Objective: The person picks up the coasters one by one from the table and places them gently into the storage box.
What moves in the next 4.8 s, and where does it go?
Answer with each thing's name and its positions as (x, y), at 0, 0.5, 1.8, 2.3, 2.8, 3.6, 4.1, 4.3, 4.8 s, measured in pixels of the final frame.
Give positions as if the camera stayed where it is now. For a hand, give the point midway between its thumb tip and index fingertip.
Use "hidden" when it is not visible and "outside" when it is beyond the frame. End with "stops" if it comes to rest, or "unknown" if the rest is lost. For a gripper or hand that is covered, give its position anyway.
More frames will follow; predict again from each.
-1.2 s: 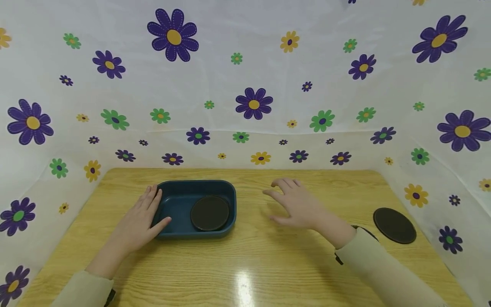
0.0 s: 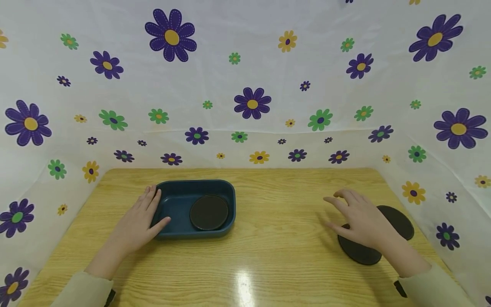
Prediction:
round black coaster: (359, 245) (359, 245) (359, 243) (358, 243) (345, 231) (314, 211) (291, 202) (282, 198) (260, 194)
right hand: (324, 209) (337, 220) (340, 236) (339, 235) (329, 225) (301, 207) (280, 200) (271, 197) (251, 193)

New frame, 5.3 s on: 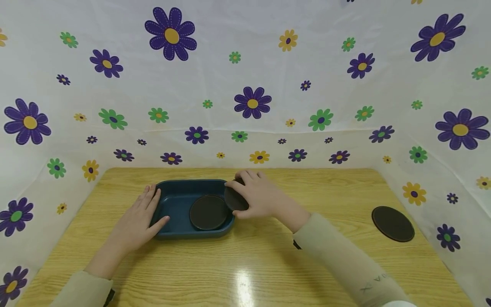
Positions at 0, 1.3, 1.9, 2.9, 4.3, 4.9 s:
round black coaster: (239, 197) (205, 210) (207, 212) stops
right hand: (231, 197) (196, 210) (204, 206) (230, 192) (286, 185) (317, 191)

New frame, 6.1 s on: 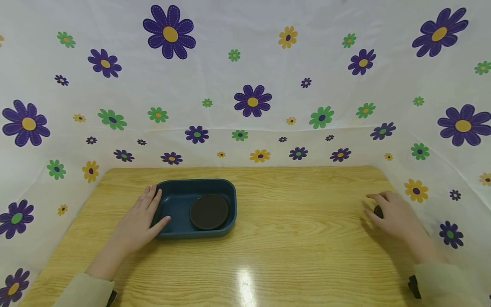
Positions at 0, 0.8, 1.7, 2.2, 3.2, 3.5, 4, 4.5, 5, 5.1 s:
round black coaster: (395, 222) (394, 221) (395, 221) (394, 220) (377, 214) (366, 207) (349, 200) (333, 195) (314, 190) (310, 189)
right hand: (362, 202) (377, 210) (380, 212) (380, 211) (364, 206) (353, 202) (337, 195) (321, 191) (304, 187) (301, 187)

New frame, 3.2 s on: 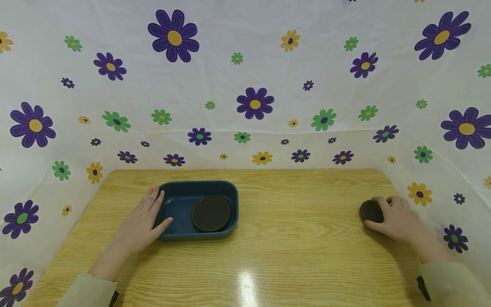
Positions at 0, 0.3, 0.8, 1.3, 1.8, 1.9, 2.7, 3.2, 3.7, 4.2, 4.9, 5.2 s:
round black coaster: (380, 217) (369, 210) (352, 203) (335, 197) (316, 192) (312, 191) (279, 185) (255, 184) (237, 191) (220, 200) (211, 209) (210, 210)
right hand: (366, 208) (355, 204) (339, 198) (324, 194) (306, 190) (303, 189) (271, 186) (248, 185) (231, 193) (214, 201) (205, 209) (203, 210)

